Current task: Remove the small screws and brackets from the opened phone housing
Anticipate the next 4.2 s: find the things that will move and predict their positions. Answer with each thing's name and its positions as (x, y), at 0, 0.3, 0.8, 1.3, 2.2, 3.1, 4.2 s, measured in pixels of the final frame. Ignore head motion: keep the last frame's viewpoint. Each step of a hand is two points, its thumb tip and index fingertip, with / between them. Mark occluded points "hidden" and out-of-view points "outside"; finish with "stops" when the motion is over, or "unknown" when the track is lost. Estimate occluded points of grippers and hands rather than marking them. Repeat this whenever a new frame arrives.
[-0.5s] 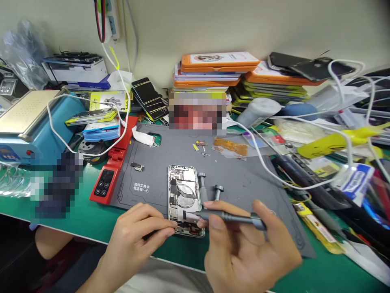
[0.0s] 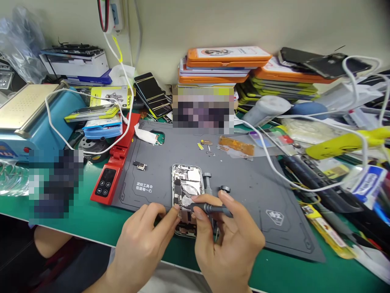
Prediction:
gray precision screwdriver: (211, 209) (200, 207) (197, 204) (197, 204) (221, 217) (215, 228) (212, 229)
left hand: (173, 217)/(178, 207) (171, 218)/(177, 209) (171, 219)/(179, 207) (171, 217)/(178, 208) (167, 219)/(175, 229) (167, 227)/(181, 221) (173, 244)/(188, 242)
right hand: (196, 205)/(199, 196) (189, 204)/(197, 192) (195, 208)/(205, 188) (191, 206)/(205, 185) (200, 213)/(230, 197) (210, 230)/(244, 203) (212, 232)/(234, 203)

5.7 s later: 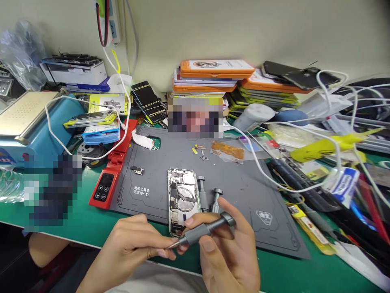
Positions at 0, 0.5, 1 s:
left hand: (167, 249)/(183, 254) (170, 257)/(185, 261) (175, 256)/(185, 245)

